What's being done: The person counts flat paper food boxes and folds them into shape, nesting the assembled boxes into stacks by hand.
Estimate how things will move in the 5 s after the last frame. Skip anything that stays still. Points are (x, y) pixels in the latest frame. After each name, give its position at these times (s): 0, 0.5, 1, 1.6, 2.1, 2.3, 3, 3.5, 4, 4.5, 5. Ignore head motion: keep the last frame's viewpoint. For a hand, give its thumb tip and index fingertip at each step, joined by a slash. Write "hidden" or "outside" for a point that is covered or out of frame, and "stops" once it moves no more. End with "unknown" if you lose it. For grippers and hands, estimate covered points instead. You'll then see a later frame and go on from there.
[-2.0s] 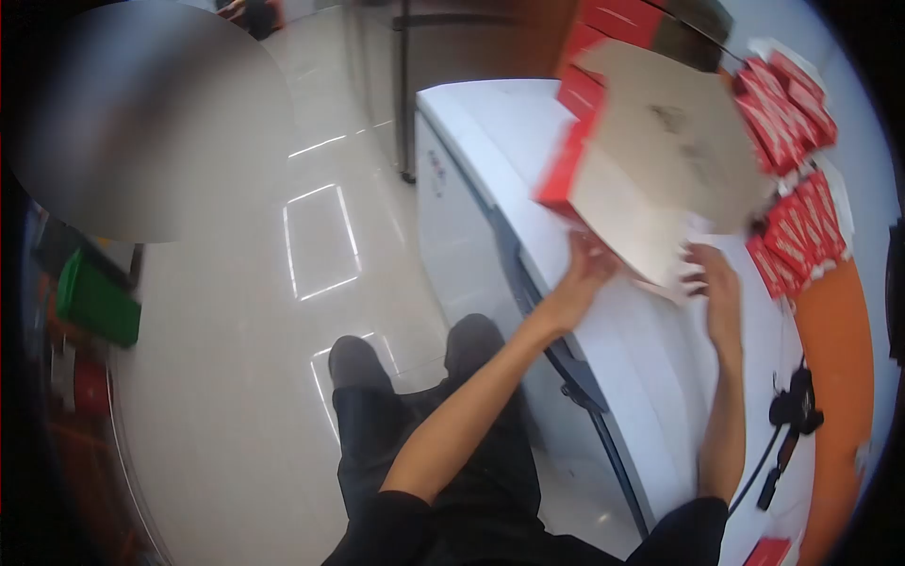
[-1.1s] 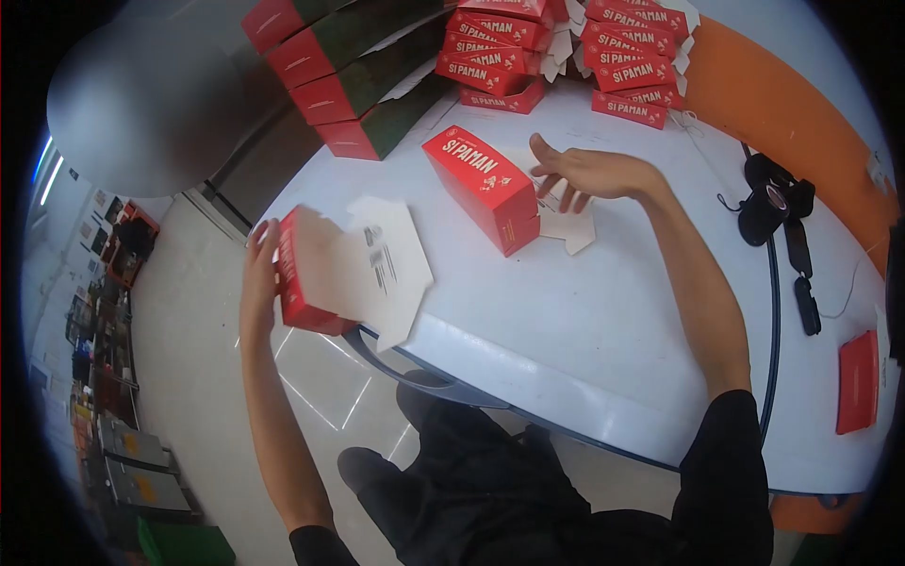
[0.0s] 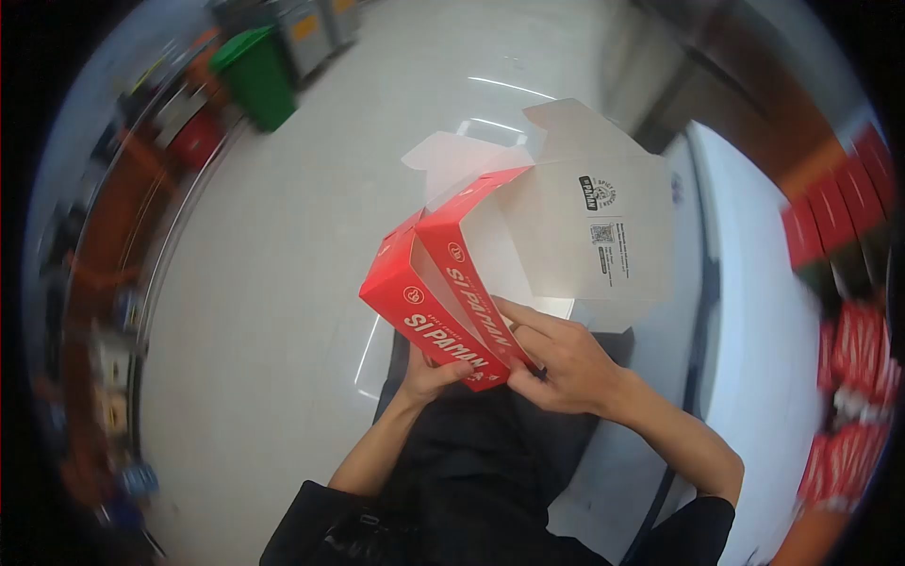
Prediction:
red Si Paman paper food box: (431, 297) (393, 334) (467, 345) (496, 355) (485, 362) (459, 368) (453, 350) (474, 369) (482, 400) stops
red Si Paman paper food box: (506, 262) (444, 297) (522, 341) (543, 349) (538, 354) (482, 343) (484, 333) (483, 344) (481, 377) stops
left hand: (456, 364)/(452, 309) (413, 377)/(414, 337) (449, 379)/(462, 348) (509, 404)/(455, 318) (490, 382)/(468, 337) (428, 338)/(442, 327) (424, 309)/(442, 307) (372, 336)/(377, 306) (403, 377)/(426, 384) (410, 370)/(423, 388) (407, 367)/(423, 390)
right hand: (506, 363)/(493, 342) (483, 366)/(466, 356) (539, 385)/(545, 368) (535, 331)/(540, 310) (555, 333)/(582, 299) (568, 372)/(563, 339) (522, 371)/(514, 359) (539, 369)/(513, 368) (549, 372)/(515, 369) (545, 370)/(520, 375) (544, 366)/(518, 373)

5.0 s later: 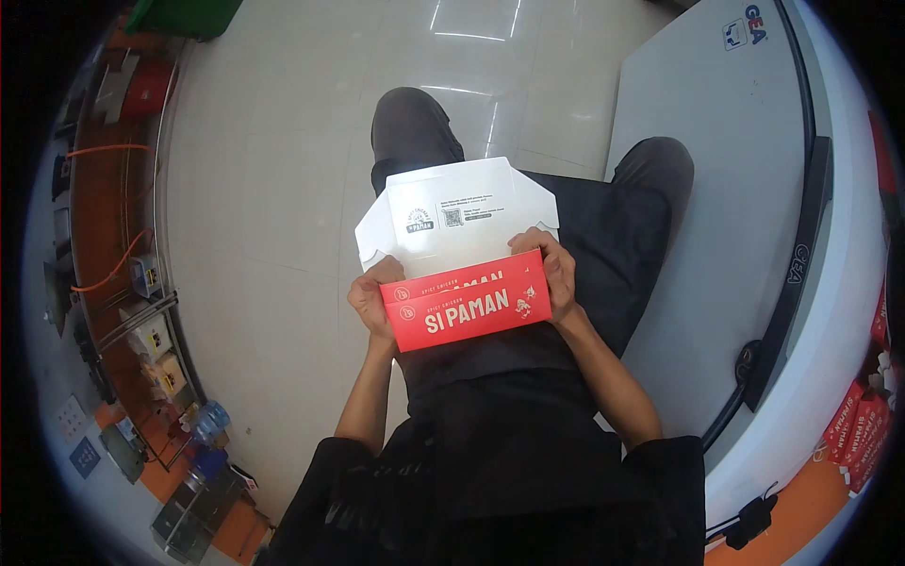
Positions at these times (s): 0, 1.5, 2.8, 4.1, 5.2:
red Si Paman paper food box: (467, 301) (539, 149) (555, 130) (862, 340) hidden
red Si Paman paper food box: (461, 269) (549, 114) hidden (880, 336) hidden
left hand: (358, 280)/(394, 296) (479, 107)/(514, 112) (457, 85)/(490, 95) unknown
right hand: (553, 256)/(518, 258) (580, 129)/(592, 131) (654, 188)/(681, 165) (831, 401)/(866, 394) (837, 335)/(863, 353)

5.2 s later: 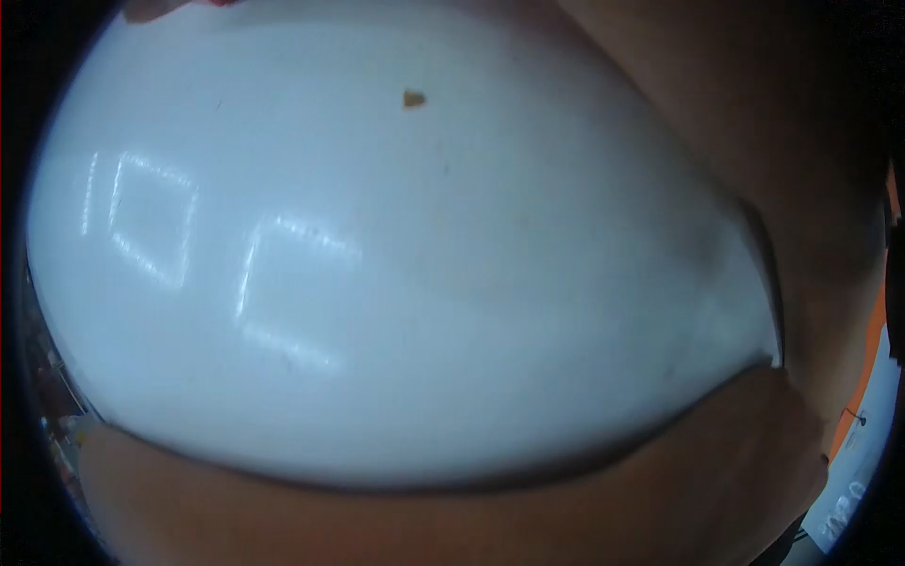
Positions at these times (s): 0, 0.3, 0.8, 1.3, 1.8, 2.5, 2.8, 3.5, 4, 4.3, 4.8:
left hand: (706, 459)/(714, 433) (637, 347)/(646, 317) (615, 202)/(616, 184) (594, 191)/(599, 170) (576, 223)/(588, 195) (662, 516)/(749, 439) unknown

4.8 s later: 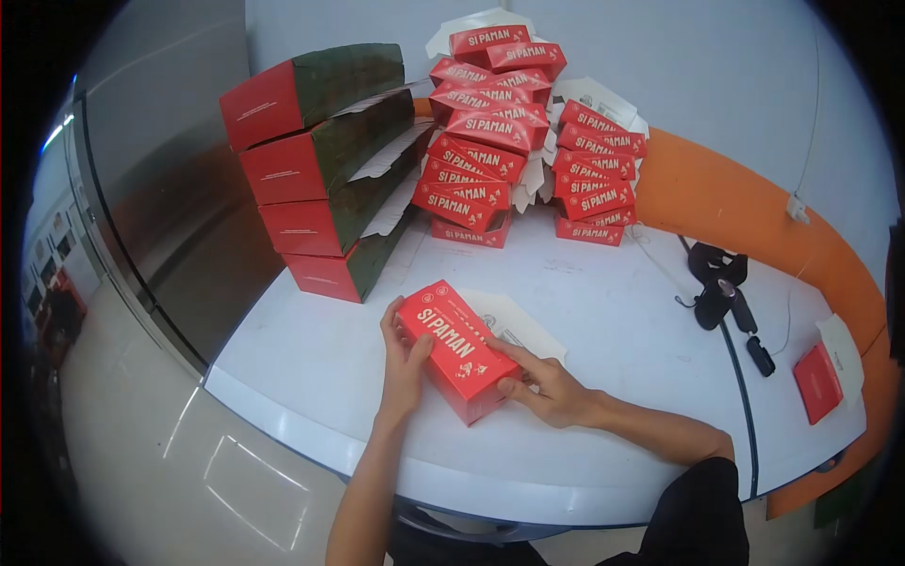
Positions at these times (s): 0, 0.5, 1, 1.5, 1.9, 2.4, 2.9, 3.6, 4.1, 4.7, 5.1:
red Si Paman paper food box: (455, 354) (457, 355) (452, 345) (455, 347) (452, 353) (458, 393) (418, 452) outside outside outside outside
red Si Paman paper food box: (478, 328) (482, 336) (478, 329) (481, 332) (480, 339) (491, 395) (458, 448) outside outside outside outside
red Si Paman paper food box: (488, 41) (488, 41) (477, 41) (478, 22) outside (588, 283) (560, 274) outside outside outside outside
red Si Paman paper food box: (527, 59) (527, 59) (527, 59) (526, 43) (521, 51) (589, 334) (565, 337) stops
left hand: (425, 332)/(401, 298) (431, 334)/(404, 299) (432, 337)/(404, 301) (431, 333)/(406, 296) (424, 332)/(402, 294) (470, 380)/(405, 328) (430, 467)/(387, 431) outside outside outside outside
right hand: (500, 383)/(486, 341) (510, 162)/(526, 124) (491, 71)/(477, 43) (501, 55)/(490, 39) (543, 71)/(530, 31) (543, 316)/(550, 279) (550, 265)/(565, 234) unknown

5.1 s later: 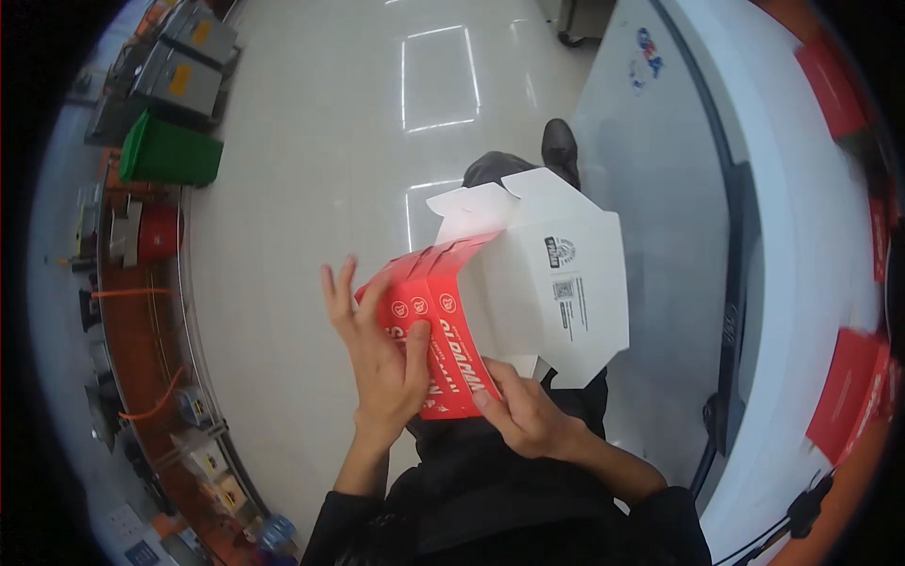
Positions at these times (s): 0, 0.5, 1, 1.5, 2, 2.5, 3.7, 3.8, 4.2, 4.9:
red Si Paman paper food box: (399, 342) (412, 295) (423, 272) (422, 298) (442, 304) (424, 320) (459, 346) (485, 351) (481, 345) (485, 338)
red Si Paman paper food box: (427, 335) (439, 291) (448, 270) (443, 297) (463, 306) (441, 306) (466, 312) (480, 321) (474, 314) (481, 312)
red Si Paman paper food box: (495, 314) (485, 291) (493, 276) (495, 300) (503, 304) (483, 297) (474, 286) (477, 290) (465, 286) (473, 285)
left hand: (424, 323)/(389, 274) (434, 290)/(425, 250) (445, 284)/(435, 248) (431, 324)/(406, 288) (444, 292)/(431, 261) (414, 233)/(433, 207) (389, 271)/(389, 257) (389, 294)/(394, 273) (399, 339)/(416, 311) (404, 318)/(413, 305)
right hand: (480, 395)/(470, 357) (519, 239)/(510, 212) (521, 241)/(504, 230) (496, 248)/(495, 246) (489, 244)/(489, 232) (543, 352)/(513, 322) (542, 341)/(552, 284) (583, 318)/(570, 253) (560, 306)/(536, 242) (556, 306)/(545, 251)

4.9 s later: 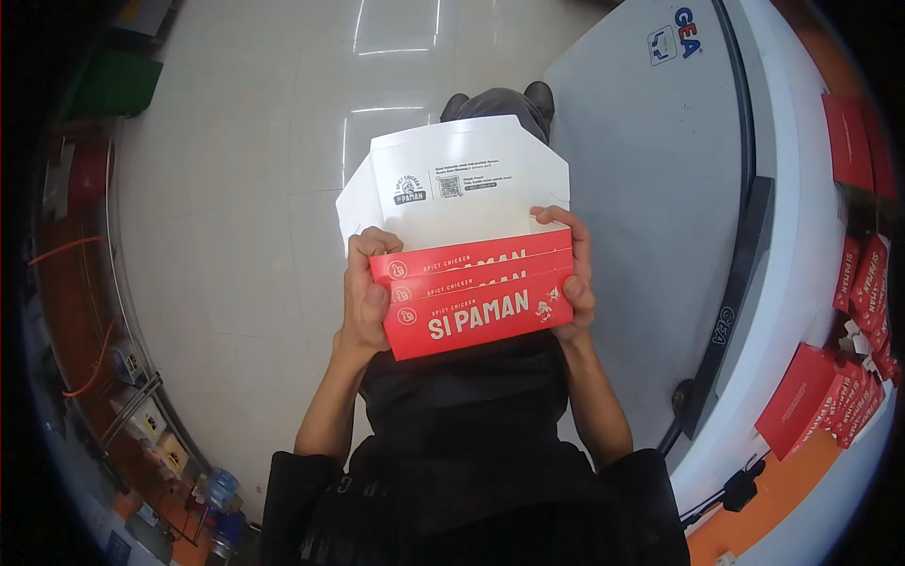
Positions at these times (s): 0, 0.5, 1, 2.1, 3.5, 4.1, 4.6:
red Si Paman paper food box: (478, 311) (475, 321) (479, 314) (476, 314) (429, 294) (400, 252) (377, 253)
red Si Paman paper food box: (475, 279) (471, 286) (471, 281) (469, 279) (429, 257) (429, 240) (414, 250)
red Si Paman paper food box: (467, 245) (466, 250) (462, 245) (457, 241) (444, 225) (466, 225) (451, 246)
red Si Paman paper food box: (797, 399) (797, 399) (797, 399) (797, 399) (797, 399) (811, 397) (547, 226)
left hand: (379, 284)/(381, 260) (372, 299)/(373, 269) (379, 303)/(376, 273) (375, 299)/(372, 275) (340, 241)/(369, 217) (484, 299)/(423, 175) (451, 345)/(430, 169)
right hand: (570, 284)/(549, 212) (569, 279)/(567, 205) (560, 275)/(548, 215) (563, 272)/(548, 217) (718, 403)/(729, 392) (817, 412)/(810, 424) (527, 274)/(543, 239)

